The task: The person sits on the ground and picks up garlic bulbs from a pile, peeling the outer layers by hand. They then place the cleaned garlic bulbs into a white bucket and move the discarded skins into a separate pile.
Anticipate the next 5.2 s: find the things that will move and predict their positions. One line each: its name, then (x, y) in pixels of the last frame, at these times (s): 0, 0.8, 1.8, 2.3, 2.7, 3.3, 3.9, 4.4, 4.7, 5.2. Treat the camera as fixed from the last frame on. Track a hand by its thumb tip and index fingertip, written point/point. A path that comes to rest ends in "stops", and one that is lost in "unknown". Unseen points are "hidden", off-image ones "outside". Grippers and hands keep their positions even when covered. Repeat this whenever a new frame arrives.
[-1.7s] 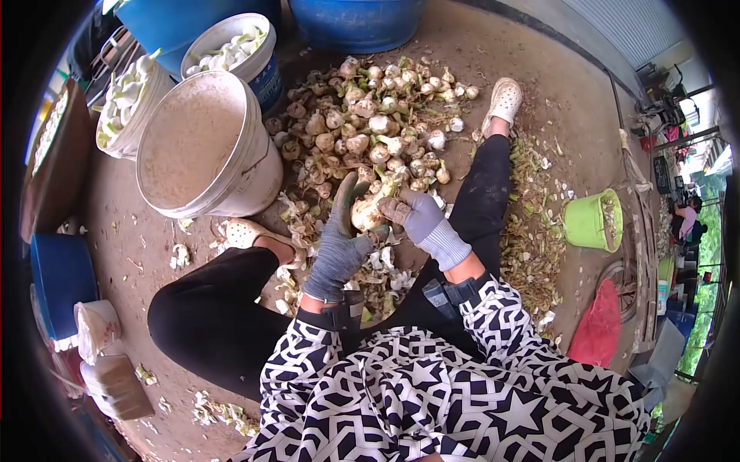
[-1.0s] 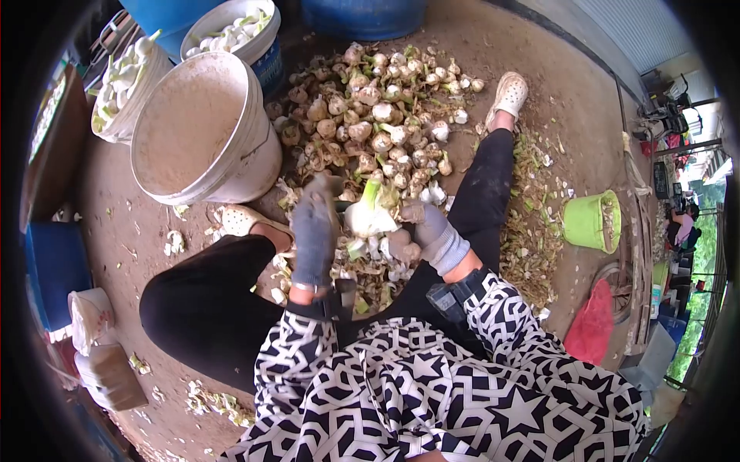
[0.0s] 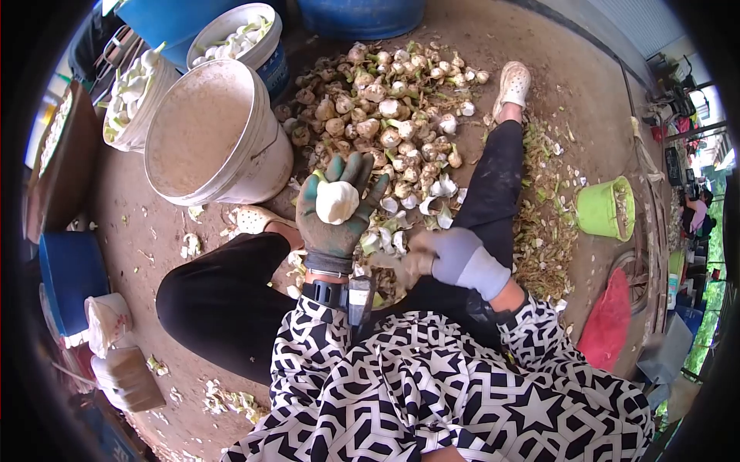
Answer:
garlic bulb with green stem: (336, 201) (359, 188) (271, 149) (240, 136) hidden hidden hidden hidden hidden hidden
large garlic bulb with green stem: hidden hidden hidden (365, 166) (380, 170) (383, 198) (381, 199) (376, 203) (372, 198) (398, 218)
left hand: (309, 179)/(336, 160) (353, 168)/(367, 157) (281, 152)/(306, 145) (371, 181)/(343, 156) (390, 187)/(367, 158) (365, 176)/(380, 169) (393, 202)/(371, 170) (338, 176)/(373, 167) (331, 172)/(374, 165) (379, 188)/(395, 170)
right hand: (412, 263)/(417, 245) (373, 198)/(389, 200) (371, 172)/(368, 169) (367, 147)/(368, 150) (393, 159)/(394, 167) (407, 192)/(395, 191) (403, 228)/(417, 191) (415, 220)/(412, 212) (425, 246)/(424, 231) (405, 207)/(407, 195)

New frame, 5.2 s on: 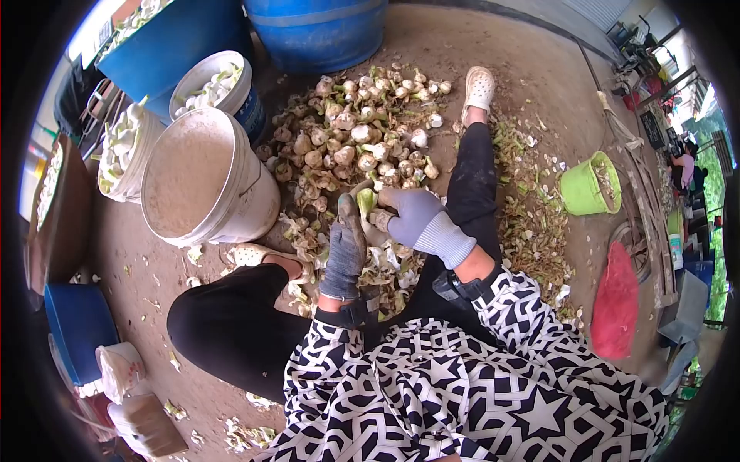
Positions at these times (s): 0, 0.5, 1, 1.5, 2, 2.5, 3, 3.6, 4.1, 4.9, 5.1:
large garlic bulb with green stem: (375, 228) (372, 209) (371, 224) (366, 229) (328, 227) (296, 225) (310, 217) (179, 184) (227, 181) hidden hidden
small garlic bulb with green stem: hidden hidden hidden hidden hidden hidden hidden (340, 212) (327, 215) (352, 218) (352, 225)
left hand: (351, 202)/(365, 185) (386, 223)/(366, 186) (350, 208)/(357, 200) (349, 204)/(371, 200) (303, 198)/(331, 178) (277, 214)/(298, 179) (281, 207)/(304, 182) (205, 196)/(235, 170) (327, 208)/(322, 204) (344, 214)/(349, 205) (332, 214)/(336, 209)
right hand: (379, 216)/(380, 206) (401, 194)/(398, 199) (400, 232)/(387, 232) (425, 213)/(396, 212) (441, 283)/(440, 278) (405, 271)/(403, 278) (341, 225)/(341, 230) (358, 232)/(365, 226) (340, 220)/(329, 197) (375, 211)/(369, 216) (374, 216)/(369, 232)

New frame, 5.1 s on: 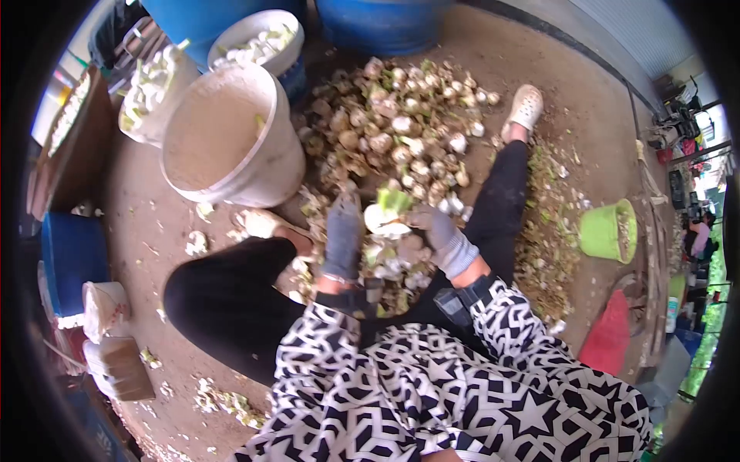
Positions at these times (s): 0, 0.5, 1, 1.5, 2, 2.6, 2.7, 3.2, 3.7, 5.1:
small garlic bulb with green stem: (380, 218) (355, 206) (295, 98) hidden hidden hidden hidden hidden hidden hidden
garlic bulb with long green stem: hidden hidden (391, 201) (391, 201) (405, 205) (396, 218) (400, 213) (402, 203) (393, 234) (388, 230)
left hand: (363, 203)/(367, 198) (336, 183)/(360, 175) (282, 101)/(303, 98) (362, 174)/(359, 175) (421, 223)/(410, 185) (403, 225)/(407, 206) (402, 217)/(408, 199) (424, 222)/(400, 182) (401, 224)/(392, 192) (407, 222)/(415, 206)
right hand: (407, 215)/(399, 231) (448, 221)/(427, 241) (421, 281)/(424, 279) (407, 212)/(403, 197) (425, 197)/(420, 197) (463, 205)/(451, 199) (443, 225)/(434, 221) (432, 200)/(421, 198) (421, 241)/(413, 247) (421, 229)/(420, 238)

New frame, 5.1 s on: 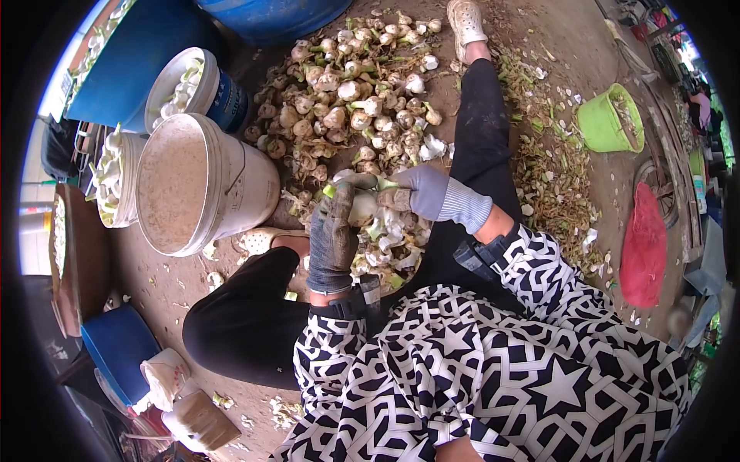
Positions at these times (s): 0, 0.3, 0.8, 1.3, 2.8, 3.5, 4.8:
garlic bulb with long green stem: (361, 207) (348, 208) (332, 190) (349, 178) (346, 199) (359, 215) (318, 230)
small garlic bulb with pale stem: (367, 154) (367, 154) (367, 154) (367, 154) (334, 171) (340, 178) (370, 205)
left hand: (359, 200)/(361, 180) (317, 185)/(347, 161) (306, 187)/(327, 162) (339, 181)/(332, 159) (343, 174)/(317, 165) (326, 186)/(328, 168) (357, 237)/(350, 223)
right hand: (382, 199)/(387, 206) (407, 253)/(416, 243) (369, 227)/(381, 212) (349, 191)/(368, 180) (332, 160)/(327, 157) (352, 165)/(353, 171) (444, 176)/(433, 201)

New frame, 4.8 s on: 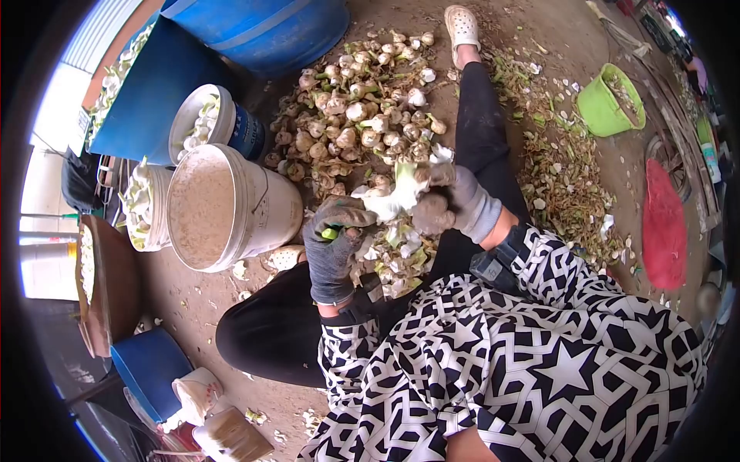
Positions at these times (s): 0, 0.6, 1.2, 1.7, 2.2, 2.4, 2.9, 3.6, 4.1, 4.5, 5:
garlic bulb with long green stem: (335, 236) (315, 258) (331, 235) (183, 128) hidden hidden hidden hidden hidden hidden hidden
small garlic bulb with pale stem: (375, 206) (357, 222) (318, 197) (180, 119) hidden hidden hidden hidden hidden hidden hidden
garlic bulb with yellow-green stem: hidden hidden hidden hidden hidden hidden (371, 177) (363, 183) (358, 201) (360, 203) (330, 192)
left hand: (364, 232)/(359, 223) (341, 254)/(346, 241) (312, 222)/(312, 201) (158, 129)/(174, 127) (310, 182)/(314, 182) (322, 182)/(324, 181) (384, 187)/(359, 177) (375, 193)/(356, 170) (368, 207)/(346, 179) (357, 192)/(354, 181) (300, 182)/(320, 157)
right hand: (431, 172)/(424, 194) (388, 210)/(404, 193) (442, 216)/(434, 212) (419, 240)/(426, 235) (387, 189)/(379, 183) (386, 190)/(383, 185) (382, 168)/(376, 165) (371, 172)/(374, 177) (370, 191)/(372, 199) (371, 191)/(370, 201) (423, 239)/(422, 227)

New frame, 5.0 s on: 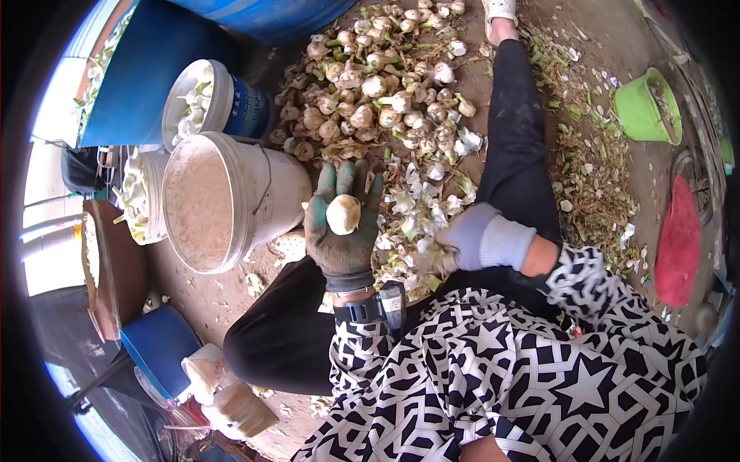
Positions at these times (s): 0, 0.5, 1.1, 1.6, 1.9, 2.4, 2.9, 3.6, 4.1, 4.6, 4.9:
garlic bulb with yellow-green stem: (343, 214) (368, 232) (213, 79) hidden hidden hidden hidden hidden hidden hidden hidden
garlic bulb with curved stem: hidden hidden hidden hidden hidden (361, 180) (361, 185) (350, 192) (368, 213) (377, 202) (373, 216)
left hand: (307, 201)/(331, 167) (365, 224)/(364, 206) (258, 167)/(274, 144) (243, 213)/(262, 193) (315, 194)/(310, 188) (370, 195)/(339, 168) (375, 201)/(349, 166) (330, 201)/(344, 169) (360, 204)/(346, 184) (346, 186)/(364, 186) (364, 196)/(348, 179)
right hand: (448, 260)/(447, 244) (380, 229)/(390, 243) (437, 257)/(424, 250) (364, 185)/(365, 176) (347, 182)/(353, 174) (362, 170)/(362, 163) (374, 167)/(371, 164) (358, 176)/(360, 172) (380, 208)/(371, 207) (387, 201)/(381, 201) (385, 202)/(377, 202)

